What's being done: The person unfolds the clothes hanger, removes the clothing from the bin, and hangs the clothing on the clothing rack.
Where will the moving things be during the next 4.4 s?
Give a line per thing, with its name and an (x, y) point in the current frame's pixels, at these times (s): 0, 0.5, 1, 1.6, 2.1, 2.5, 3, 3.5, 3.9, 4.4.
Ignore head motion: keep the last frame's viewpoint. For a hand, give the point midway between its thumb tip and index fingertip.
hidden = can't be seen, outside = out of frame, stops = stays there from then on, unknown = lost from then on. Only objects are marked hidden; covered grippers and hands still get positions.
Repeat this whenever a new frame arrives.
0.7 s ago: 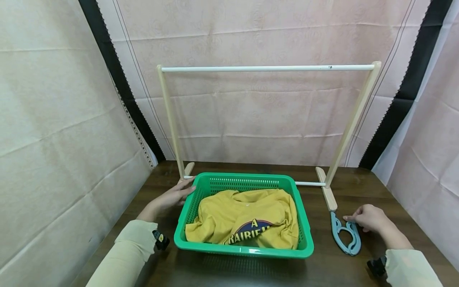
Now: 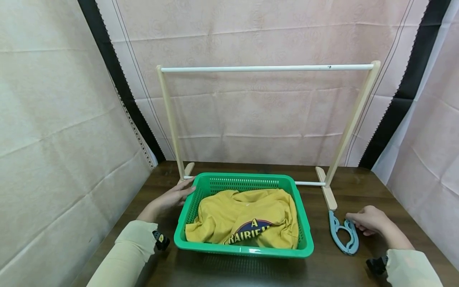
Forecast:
blue folding clothes hanger: (344, 234) (335, 224) (333, 216) (328, 206) (327, 199) (323, 191) (313, 189) (297, 187) (282, 187) (269, 193)
left hand: (193, 182) (193, 182) (193, 181) (194, 181) (194, 181) (193, 181) (194, 182) (191, 173) (209, 171) (239, 177)
right hand: (350, 221) (341, 210) (337, 201) (335, 190) (334, 183) (332, 175) (321, 171) (304, 168) (289, 166) (274, 169)

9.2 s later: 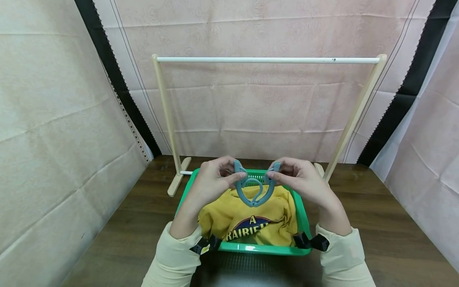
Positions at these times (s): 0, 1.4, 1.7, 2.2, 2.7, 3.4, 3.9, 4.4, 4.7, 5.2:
blue folding clothes hanger: (255, 190) (255, 190) (255, 190) (255, 190) (255, 186) (256, 185) (258, 183) (261, 181) stops
left hand: (242, 174) (238, 170) (237, 169) (236, 167) (232, 163) (231, 162) (229, 162) stops
right hand: (269, 174) (278, 179) (281, 181) (283, 186) (281, 191) (276, 194) (279, 192) (283, 189) (284, 188) (287, 186)

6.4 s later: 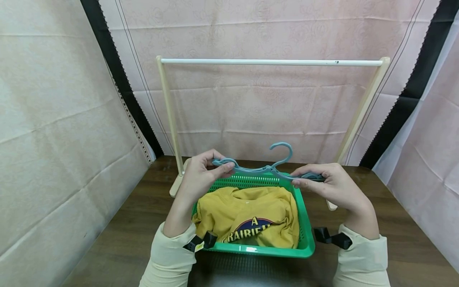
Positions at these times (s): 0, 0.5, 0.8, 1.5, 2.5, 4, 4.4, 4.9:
left hand: (229, 165) (229, 167) (230, 167) (239, 176) (244, 181) (241, 178) stops
right hand: (294, 181) (294, 179) (292, 178) (283, 176) (273, 178) stops

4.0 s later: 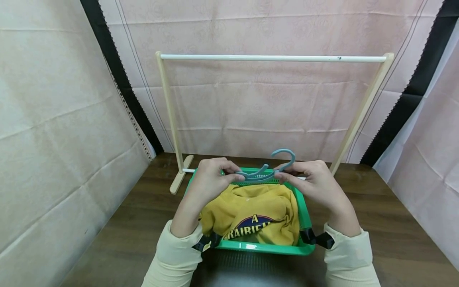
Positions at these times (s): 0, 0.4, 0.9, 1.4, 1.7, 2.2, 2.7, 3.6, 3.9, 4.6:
left hand: (241, 176) (241, 177) (241, 176) (240, 174) (237, 173) (233, 171) (226, 153) (255, 167) (252, 165) (248, 169)
right hand: (276, 176) (276, 176) (276, 176) (278, 176) (278, 176) (282, 176) (286, 174) (275, 180) (275, 179) (283, 171)

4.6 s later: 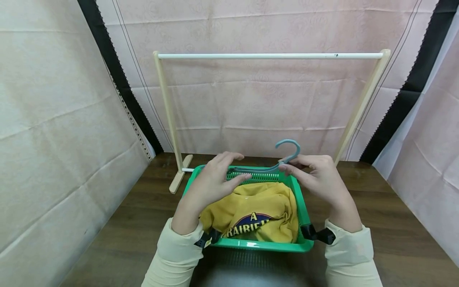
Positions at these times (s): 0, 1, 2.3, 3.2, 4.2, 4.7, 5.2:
blue folding clothes hanger: (280, 163) (266, 165) (259, 162) (258, 163) (253, 161) (255, 163) (265, 170)
left hand: (245, 167) (245, 180) (239, 177) (237, 178) (234, 175) (235, 177) (244, 181)
right hand: (281, 169) (274, 174) (286, 175) (304, 168) (315, 165) (311, 164) (283, 165)

